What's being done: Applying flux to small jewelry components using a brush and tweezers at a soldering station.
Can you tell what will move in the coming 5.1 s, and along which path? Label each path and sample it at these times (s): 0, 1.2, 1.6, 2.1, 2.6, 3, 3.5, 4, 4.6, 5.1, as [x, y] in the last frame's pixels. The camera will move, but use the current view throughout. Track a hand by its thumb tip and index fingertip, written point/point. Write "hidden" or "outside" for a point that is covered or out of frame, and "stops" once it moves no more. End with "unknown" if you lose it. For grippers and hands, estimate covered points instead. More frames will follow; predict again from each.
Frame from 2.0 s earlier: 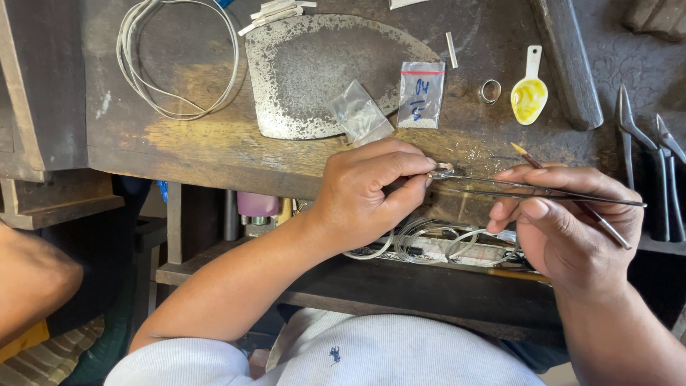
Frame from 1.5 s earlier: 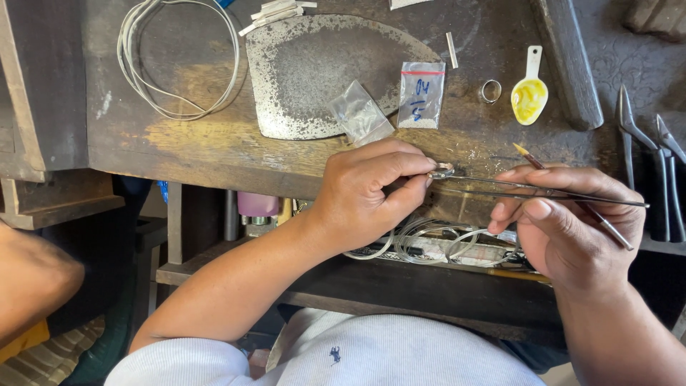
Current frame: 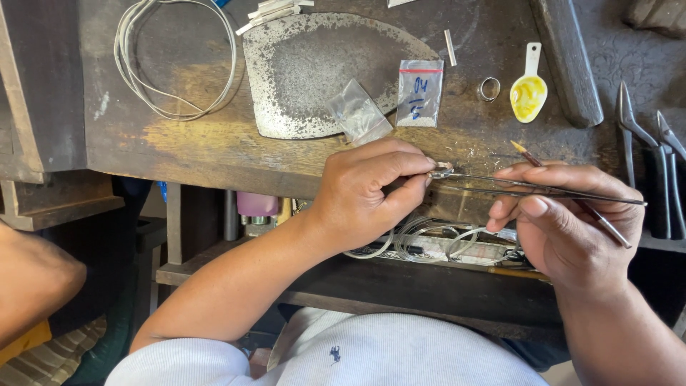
long dark metal tweezers: [542, 191] [543, 192] [545, 191] [542, 191] [548, 191] [573, 183] [589, 177] [583, 183] [539, 177] [531, 178]
thin flux brush: [570, 194] [571, 195] [573, 194] [570, 194] [578, 195] [610, 193] [614, 182] [604, 190] [568, 182] [557, 182]
silver ring with setting: [443, 173] [443, 172] [444, 173] [444, 174] [444, 174] [441, 173] [444, 166] [436, 169] [434, 186] [430, 183]
left hand: [424, 169]/[432, 167] [427, 169]/[432, 167] [427, 170]/[434, 168] [426, 170]/[434, 168] [427, 170]/[434, 169] [427, 175]/[436, 168] [431, 168]/[440, 161] [426, 164]/[439, 156] [429, 174]/[446, 168] [423, 170]/[442, 166]
right hand: [530, 207]/[527, 175] [533, 210]/[528, 180] [538, 210]/[531, 176] [530, 210]/[526, 177] [536, 208]/[532, 178] [561, 199]/[557, 168] [577, 188]/[560, 169] [574, 190]/[558, 171] [536, 188]/[525, 167] [526, 196]/[514, 169]

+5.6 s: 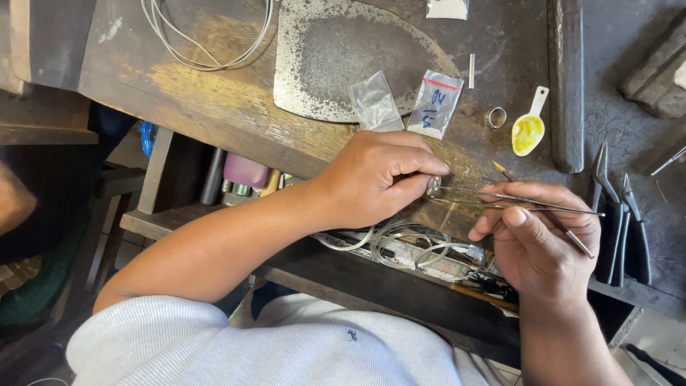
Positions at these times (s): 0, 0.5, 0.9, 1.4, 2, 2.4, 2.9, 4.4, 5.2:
long dark metal tweezers: [520, 202] [522, 202] [547, 210] [556, 222] [541, 236] [513, 223] [515, 220] [503, 224] [599, 249]
thin flux brush: [543, 209] [548, 210] [564, 218] [579, 235] [548, 249] [522, 249] [524, 246] [510, 243] [619, 268]
silver ring with setting: [434, 186] [436, 185] [439, 187] [451, 174] [467, 189] [471, 207] [473, 203] [463, 208] [444, 187]
left hand: [429, 173]/[449, 172] [430, 172]/[449, 170] [437, 173]/[451, 175] [438, 187]/[442, 175] [454, 202]/[452, 186] [459, 220]/[459, 200] [457, 218]/[460, 194] [455, 207]/[462, 203] [438, 185]/[445, 182]
right hand: [513, 215]/[504, 193] [519, 215]/[513, 189] [536, 216]/[527, 197] [546, 223]/[537, 208] [524, 231]/[507, 225] [472, 225]/[473, 212] [474, 217]/[476, 209] [449, 223]/[465, 218] [613, 255]/[578, 207]

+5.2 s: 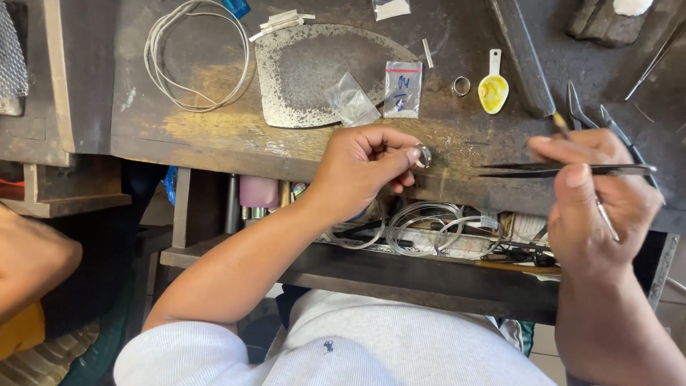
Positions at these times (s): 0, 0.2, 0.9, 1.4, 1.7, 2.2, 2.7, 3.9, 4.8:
long dark metal tweezers: [566, 169] [567, 152] [502, 140] [508, 152] [561, 111] [540, 92] [511, 126] [542, 130] [533, 135]
thin flux brush: [587, 180] [585, 165] [515, 150] [523, 155] [571, 121] [556, 101] [532, 132] [559, 137] [551, 143]
silver ring with setting: [422, 157] [417, 157] [414, 136] [415, 137] [420, 141] [415, 155] [417, 157] [425, 165] [425, 164]
silver band ring: [461, 86] [461, 86] [461, 86] [461, 86] [461, 86] [457, 95] [441, 150] [435, 152] [433, 147]
left hand: [416, 156]/[422, 152] [411, 158]/[415, 150] [410, 145]/[411, 140] [410, 146]/[410, 138] [412, 147]/[417, 141] [418, 148]/[423, 140] [425, 156]/[429, 144] [425, 153]/[433, 153] [425, 152]/[434, 152]
right hand: [573, 168]/[541, 140] [548, 151]/[543, 142] [467, 138]/[474, 132] [482, 141]/[492, 137] [525, 111]/[532, 101] [516, 95]/[511, 89] [509, 125]/[498, 124] [524, 139]/[521, 128] [517, 136]/[507, 132]

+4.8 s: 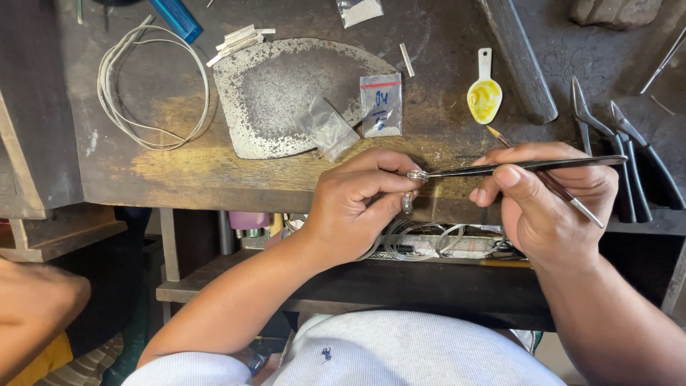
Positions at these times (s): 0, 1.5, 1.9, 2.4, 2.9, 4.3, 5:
long dark metal tweezers: [525, 167] [556, 146] [543, 153] [528, 177] [510, 180] [510, 186] [510, 187]
thin flux brush: [546, 177] [570, 161] [556, 166] [548, 190] [528, 190] [526, 195] [527, 196]
silver ring with setting: [407, 202] [392, 181] [399, 188] [403, 180] stops
silver band ring: [417, 175] [418, 132] stops
left hand: [406, 187]/[416, 189] [386, 171]/[399, 164] [390, 182]/[402, 172] [392, 181]/[399, 169] [392, 177]/[397, 172] stops
right hand: [506, 171]/[497, 161] [518, 138]/[530, 129] [505, 140]/[514, 137] [509, 183]/[503, 170] [488, 183]/[482, 172] [481, 190]/[482, 175] [485, 191]/[482, 175]

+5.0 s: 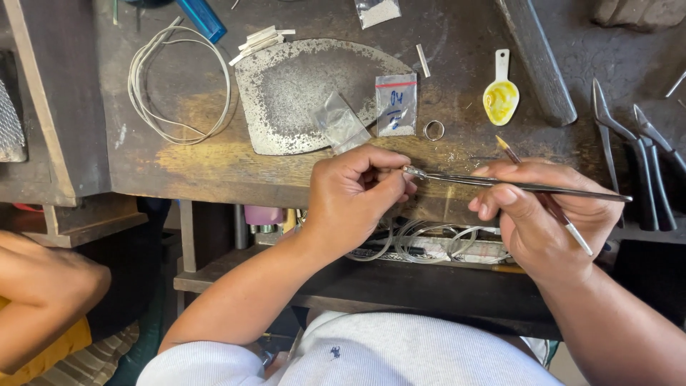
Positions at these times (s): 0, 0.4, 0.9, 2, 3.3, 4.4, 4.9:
long dark metal tweezers: [526, 186] [528, 191] [523, 195] [521, 198] [544, 187] [522, 209] [520, 210]
thin flux brush: [544, 195] [544, 200] [534, 203] [532, 203] [562, 197] [538, 217] [536, 217]
right hand: [501, 189]/[498, 174] [494, 195]/[498, 178] [482, 193]/[494, 182] [480, 195]/[491, 186] [524, 187]/[516, 176] [482, 199]/[492, 186] [480, 198]/[491, 186]

